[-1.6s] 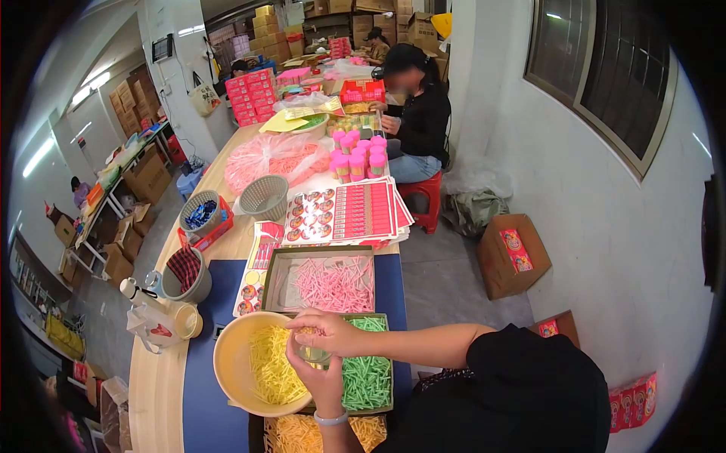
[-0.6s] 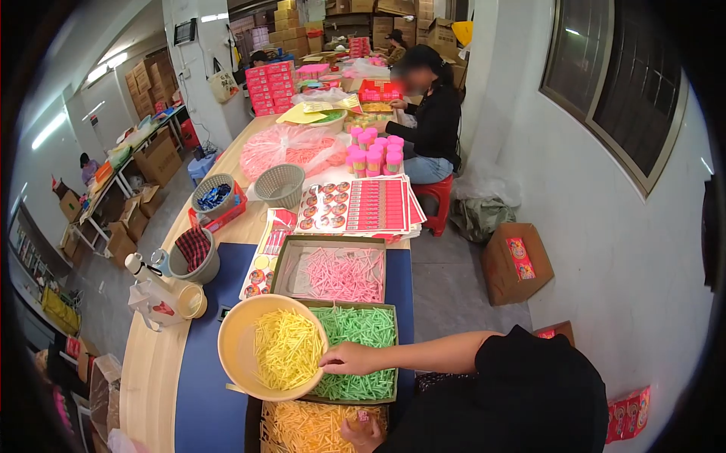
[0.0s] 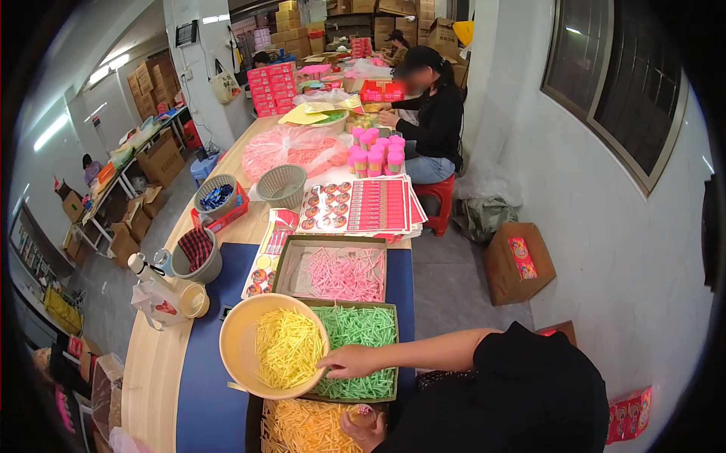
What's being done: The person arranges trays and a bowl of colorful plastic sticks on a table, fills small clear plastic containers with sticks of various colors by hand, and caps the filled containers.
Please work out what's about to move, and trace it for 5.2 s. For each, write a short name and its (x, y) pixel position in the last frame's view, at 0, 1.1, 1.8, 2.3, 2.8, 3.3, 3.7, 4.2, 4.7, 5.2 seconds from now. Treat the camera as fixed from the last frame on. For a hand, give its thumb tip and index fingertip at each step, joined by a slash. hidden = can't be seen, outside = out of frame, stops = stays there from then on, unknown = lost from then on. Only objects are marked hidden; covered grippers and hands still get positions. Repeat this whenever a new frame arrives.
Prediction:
left hand: (381, 415)/(345, 413) (387, 341)/(364, 340) (392, 328)/(384, 320) (417, 321)/(412, 308) (420, 322)/(416, 309) (430, 328)/(423, 317) (427, 336)/(420, 325) (427, 338)/(420, 328) (424, 340)/(421, 325) (425, 332)/(425, 321)
right hand: (332, 375)/(325, 370) (396, 232)/(387, 232) (346, 152)/(341, 142) (333, 96)/(338, 87) (342, 242)/(336, 242) (382, 348)/(372, 343) (380, 358)/(371, 352) (381, 357)/(373, 352) (379, 350)/(374, 339) (382, 359)/(376, 355)

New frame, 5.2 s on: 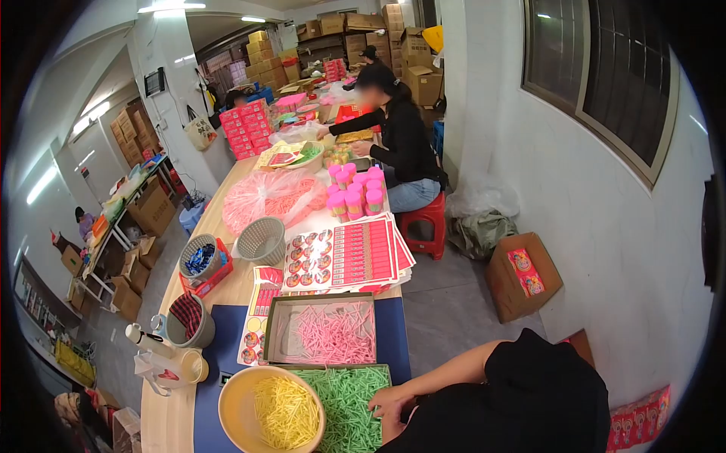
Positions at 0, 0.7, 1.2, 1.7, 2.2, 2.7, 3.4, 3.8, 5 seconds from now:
left hand: (411, 406)/(411, 395) (404, 409)/(396, 400) (402, 409)/(387, 400) (399, 409)/(384, 399) (396, 393)/(385, 381) (376, 364)/(370, 349) (397, 419)/(383, 410) (391, 432)/(378, 429) (356, 452)/(345, 451)
right hand: (378, 419)/(373, 414) (333, 348)/(333, 340) (250, 265)/(248, 240) (353, 409)/(351, 405) (359, 432)/(356, 423) (386, 426)/(376, 417) (373, 425)/(369, 421) (353, 383)/(349, 380) (366, 409)/(355, 410)

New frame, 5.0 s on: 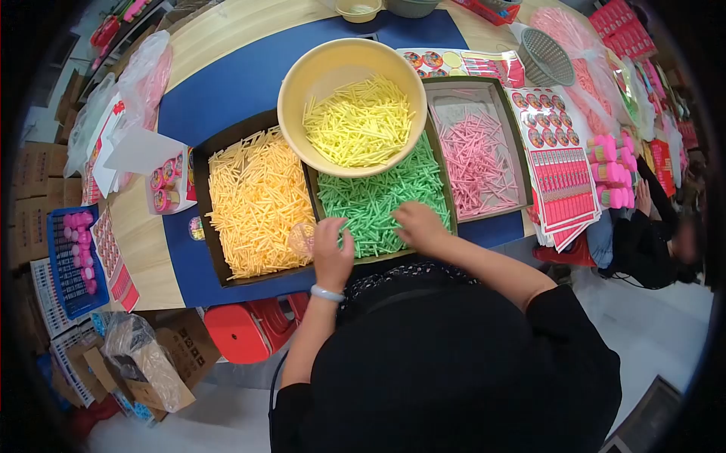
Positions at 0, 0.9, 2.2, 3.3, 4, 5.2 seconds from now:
bunch of green plastic sticks: hidden hidden (375, 189) (368, 192) (364, 180) (345, 227)
left hand: (336, 236)/(335, 222) (350, 266)/(351, 257) (363, 181)/(369, 171) (362, 174)/(371, 173) (323, 168)/(352, 159) (296, 258)/(290, 220)
right hand: (400, 229)/(396, 216) (364, 206)/(358, 195) (368, 207)/(366, 206) (367, 203)/(368, 199) (346, 186)/(343, 180) (344, 218)/(341, 218)

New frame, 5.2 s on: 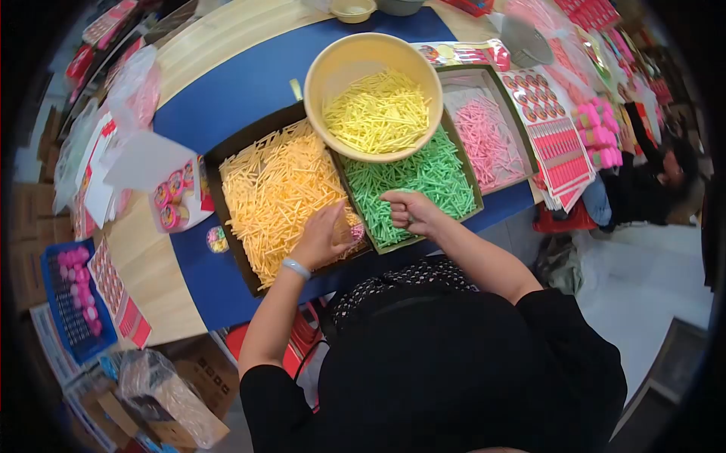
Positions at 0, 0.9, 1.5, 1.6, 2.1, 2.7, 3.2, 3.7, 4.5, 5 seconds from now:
small clear plastic container: (347, 230) (422, 184) (438, 179) (433, 175) (421, 168) (410, 171) (409, 170) (322, 207) (336, 209) (339, 208)
bunch of green plastic sticks: (394, 206) (470, 176) (473, 173) (468, 174) (454, 160) (445, 161) (428, 175) (332, 199) (347, 206) (349, 206)
left hand: (341, 249)/(332, 209) (425, 206)/(418, 149) (434, 198)/(431, 138) (432, 193)/(430, 134) (419, 189)/(409, 132) (409, 192)/(398, 134) (412, 191)/(386, 130) (342, 223)/(316, 192) (344, 217)/(323, 192) (339, 195)/(301, 166)
right hand: (392, 197)/(388, 198) (462, 151)/(450, 140) (457, 155)/(448, 143) (449, 156)/(439, 144) (450, 135)/(443, 127) (439, 137)/(433, 128) (480, 136)/(448, 117) (380, 116)/(387, 101) (378, 93)/(381, 84) (359, 76)/(361, 75)

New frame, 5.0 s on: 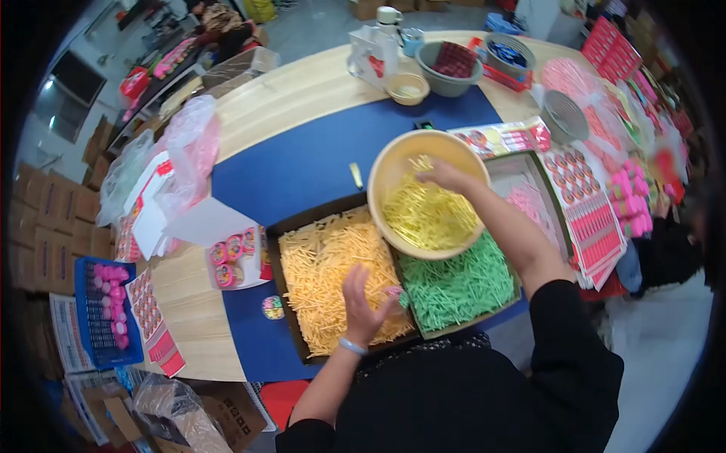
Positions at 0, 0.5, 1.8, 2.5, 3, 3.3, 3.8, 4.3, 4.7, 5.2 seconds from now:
small clear plastic container: (394, 300) (394, 300) (394, 300) (394, 300) (394, 300) (394, 300) (393, 300) (402, 291) (408, 294) (417, 294)
bunch of green plastic sticks: (403, 299) (403, 299) (403, 299) (403, 299) (403, 299) (403, 299) (401, 301) (399, 276) (404, 278) (414, 278)
bunch of yellow plastic sticks: (422, 166) (425, 179) (449, 199) (450, 202) (453, 204) (438, 243) (422, 300) (452, 278) (437, 284) (453, 289)
left hand: (398, 296)/(369, 270) (411, 189)/(410, 178) (410, 190)/(428, 186) unknown
right hand: (418, 177)/(419, 174) (427, 189)/(432, 190) (440, 198)/(439, 184) (442, 211)/(446, 208) (443, 208)/(446, 208) (420, 224)/(413, 219) (407, 305)/(409, 308) (442, 259)/(432, 254) (438, 260)/(430, 248) (451, 269)/(443, 256)

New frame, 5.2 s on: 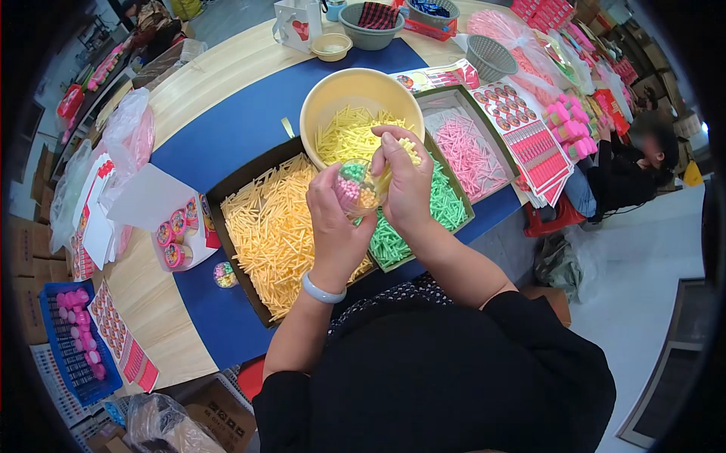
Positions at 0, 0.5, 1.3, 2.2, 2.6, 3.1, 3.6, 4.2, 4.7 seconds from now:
small clear plastic container: (360, 188) (341, 184) (406, 133) (424, 169) (390, 205) (351, 246) (213, 339) (228, 309) (228, 309)
bunch of green plastic sticks: (353, 172) (335, 165) (395, 113) (417, 152) (381, 186) (337, 228) (203, 333) (222, 304) (222, 304)
bunch of yellow plastic sticks: (394, 162) (364, 152) (432, 120) (433, 155) (400, 190) (265, 289) (211, 331) (225, 310) (225, 310)
left hand: (368, 211)/(340, 167) (350, 204)/(319, 159) (418, 160)/(384, 107) (447, 186)/(405, 143) (424, 218)/(362, 184) (372, 244)/(321, 229) (227, 330)/(202, 341) (248, 386)/(238, 395) (271, 435)/(272, 433)
right hand: (385, 139)/(375, 130) (343, 125)/(331, 120) (429, 81)/(407, 91) (454, 121)/(405, 118) (405, 170)/(358, 182) (347, 241)/(306, 218) (274, 293)/(258, 278) (220, 304)/(225, 298) (158, 292)/(174, 310)

